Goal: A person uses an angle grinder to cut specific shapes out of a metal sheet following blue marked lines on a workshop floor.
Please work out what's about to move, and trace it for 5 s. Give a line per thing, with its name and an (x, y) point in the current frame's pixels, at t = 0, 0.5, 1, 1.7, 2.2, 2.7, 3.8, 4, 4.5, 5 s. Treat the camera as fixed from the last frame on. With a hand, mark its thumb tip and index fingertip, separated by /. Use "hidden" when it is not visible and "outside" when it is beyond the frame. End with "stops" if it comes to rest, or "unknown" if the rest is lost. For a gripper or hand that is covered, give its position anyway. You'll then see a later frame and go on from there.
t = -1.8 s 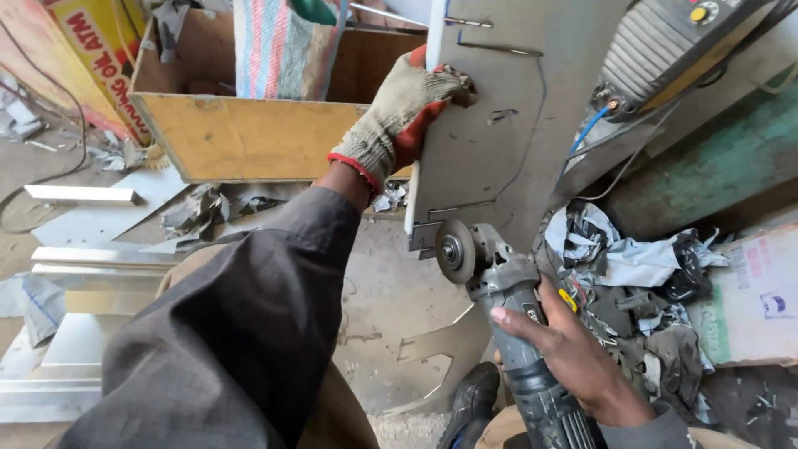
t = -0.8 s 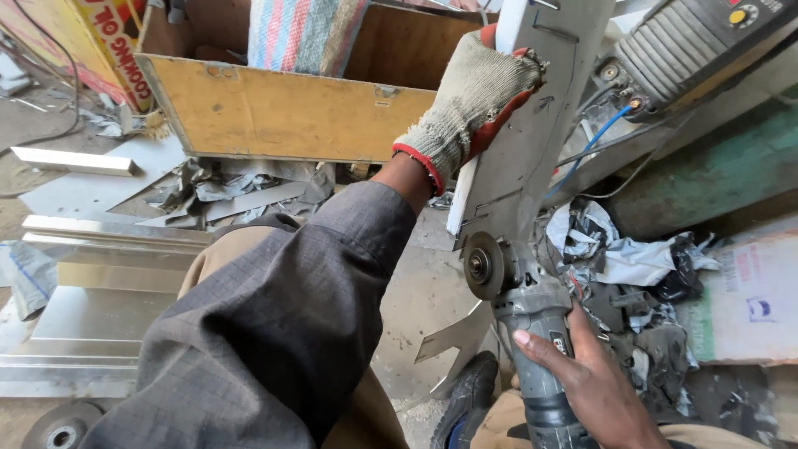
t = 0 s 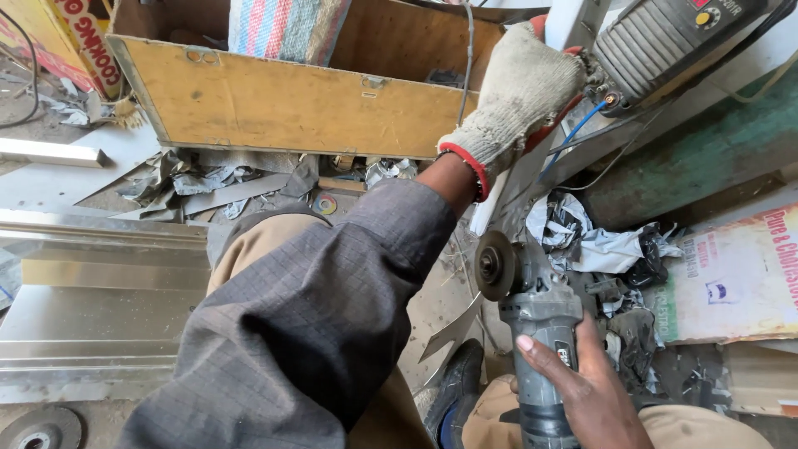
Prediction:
angle grinder: (544, 329) (549, 329) (551, 331) (548, 333) (562, 322) (544, 316) (539, 308) (531, 308) stops
metal sheet with blue marked lines: (534, 156) (536, 166) (589, 23) (593, 24) (558, 89) (583, 96) (582, 89) (580, 84) (575, 75) (569, 68)
left hand: (569, 62)/(564, 30) (584, 58)/(577, 27) (590, 68)/(584, 31) (592, 72)/(589, 33) (542, 78)/(548, 69) (547, 98)/(550, 77) (527, 110)/(529, 43) (530, 114)/(526, 40) (522, 118)/(522, 59) (517, 115)/(520, 61)
right hand: (521, 343)/(526, 309) (514, 347)/(519, 309) (508, 357)/(511, 315) (507, 361)/(508, 317) (536, 339)/(535, 297) (536, 328)/(537, 290) (528, 321)/(548, 286) (518, 321)/(555, 288) (509, 321)/(547, 296) (506, 331)/(544, 291)

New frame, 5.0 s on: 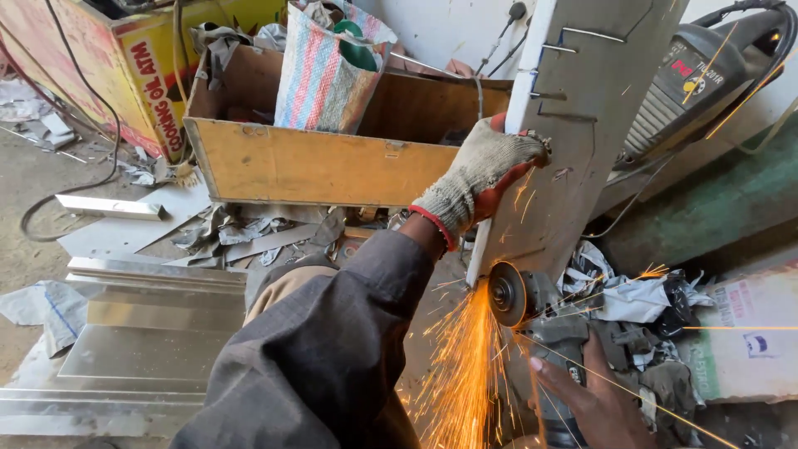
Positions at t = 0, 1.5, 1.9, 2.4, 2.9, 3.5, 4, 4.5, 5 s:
angle grinder: (556, 349) (563, 354) (643, 346) (613, 336) (581, 281) (588, 267) (590, 266) (590, 265) (586, 255)
metal sheet with blue marked lines: (576, 131) (582, 135) (624, 117) (558, 97) (583, 54) (583, 46) (586, 50) (584, 44) (599, 11)
left hand: (532, 172)/(532, 126) (538, 167)/(543, 157) (555, 140)/(560, 149) outside outside outside outside outside outside
right hand: (533, 371)/(571, 332) (566, 374)/(577, 335) (636, 377)/(640, 318) (607, 366)/(623, 297) (571, 310)/(568, 228) (575, 302)/(574, 222) (575, 301)/(574, 219) (580, 300)/(578, 218) (571, 300)/(581, 213)

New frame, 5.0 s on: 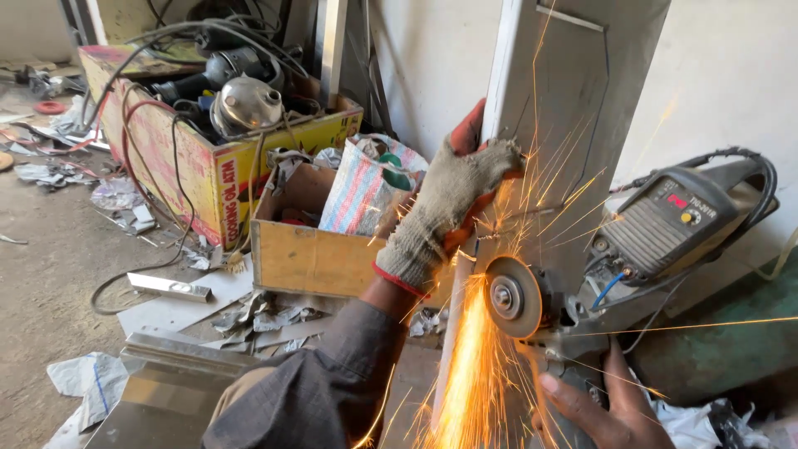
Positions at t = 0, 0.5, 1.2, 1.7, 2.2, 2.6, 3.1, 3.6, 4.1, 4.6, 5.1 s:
angle grinder: (569, 352) (569, 339) (573, 334) (574, 338) (572, 342) (575, 342) (578, 336) (576, 336) (569, 331) stops
metal sheet with blue marked lines: (551, 187) (556, 157) (562, 158) (565, 160) (563, 164) (560, 168) (570, 170) (567, 169) (568, 162) (571, 151) (569, 152)
left hand: (512, 160)/(494, 98) (513, 160)/(498, 101) (514, 165)/(503, 106) (516, 165)/(510, 99) (516, 163)/(501, 104) (514, 165)/(498, 106) (527, 173)/(509, 105) (528, 152)/(516, 107) (509, 138)/(514, 110) (510, 149)/(503, 118) (509, 156)/(504, 116)
right hand: (556, 389)/(566, 317) (549, 377)/(567, 328) (553, 374)/(576, 317) (556, 378)/(572, 323) (556, 381)/(565, 313) (562, 382)/(576, 308) (566, 380)/(577, 306) (562, 378)/(574, 305) (552, 372)/(565, 311) stops

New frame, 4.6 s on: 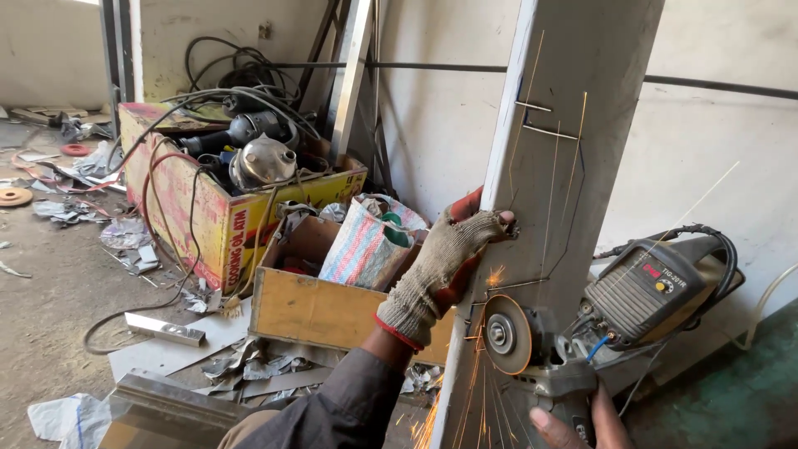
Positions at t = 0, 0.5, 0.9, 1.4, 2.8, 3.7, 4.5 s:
angle grinder: (561, 379) (556, 380) (559, 379) (558, 372) (593, 418) (553, 414) (553, 415)
metal sheet with blue marked lines: (554, 224) (552, 226) (554, 224) (549, 220) (516, 261) stops
left hand: (504, 221)/(499, 193) (504, 227)/(500, 192) (506, 225)/(504, 193) (507, 224)/(502, 191) (483, 235)/(478, 171) (514, 232)/(494, 156) (518, 217)/(499, 154)
right hand: (542, 419)/(557, 370) (539, 417)/(553, 362) (540, 418)/(558, 365) (540, 409)/(555, 363) outside/(589, 384) outside/(546, 381) outside/(544, 381)

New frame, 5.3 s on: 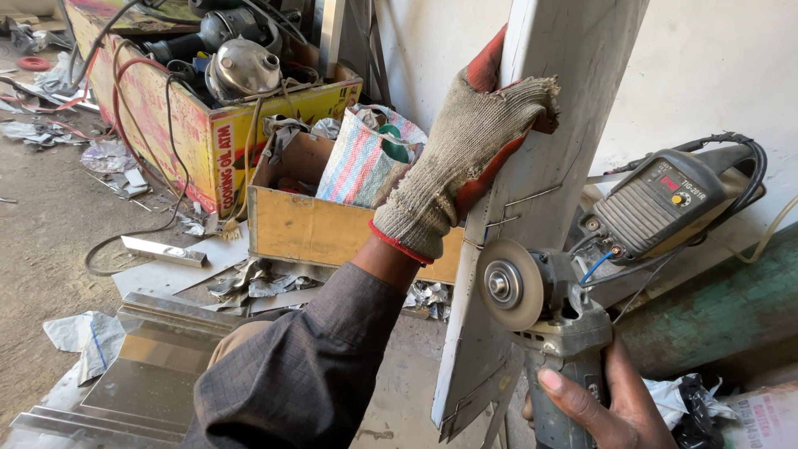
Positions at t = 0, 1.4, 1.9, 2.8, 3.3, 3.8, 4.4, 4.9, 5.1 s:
angle grinder: (569, 337) (567, 338) (569, 340) (566, 336) (604, 354) (706, 414) (682, 420) (678, 420) (676, 418)
metal sheet with blue marked lines: (544, 172) (544, 173) (553, 180) (554, 180) (523, 217) (581, 251) (589, 262) stops
left hand: (551, 102)/(529, 18) (554, 103)/(533, 26) (556, 104)/(534, 25) (558, 103)/(541, 23) (586, 108)/(553, 18) (686, 140)/(656, 22) (722, 161)/(686, 38) (727, 155)/(691, 48) (729, 153)/(694, 50)
right hand: (553, 380)/(559, 301) (558, 380)/(561, 305) (558, 381)/(561, 306) (553, 383)/(557, 305) (594, 409)/(605, 319) outside/(723, 371) outside/(692, 372) outside/(691, 374) outside/(686, 369)

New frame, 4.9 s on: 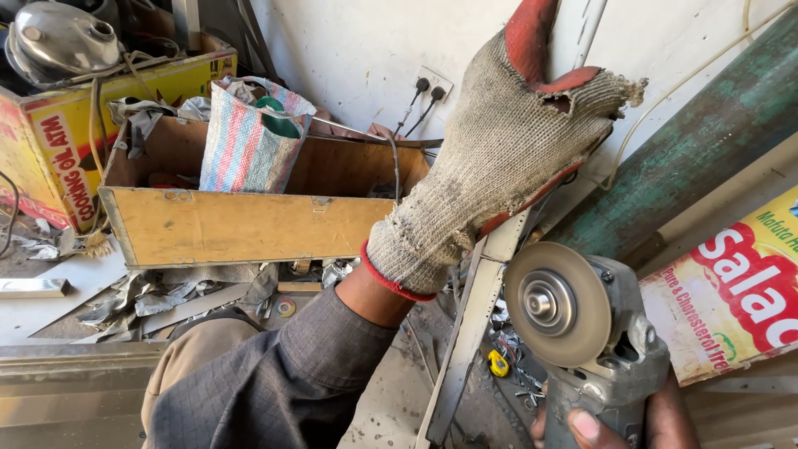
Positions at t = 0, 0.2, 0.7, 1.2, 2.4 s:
angle grinder: (598, 364) (598, 365) (597, 362) (593, 348) (596, 287)
metal sheet with blue marked lines: (506, 237) (506, 238) (506, 239) (504, 222) (488, 157)
left hand: (623, 104)/outside (625, 103)/outside (624, 99)/outside (609, 106)/outside (495, 53)/outside
right hand: (580, 421)/(602, 317) (580, 421)/(599, 315) (578, 421)/(601, 313) (576, 408)/(600, 309) (596, 303)/(586, 253)

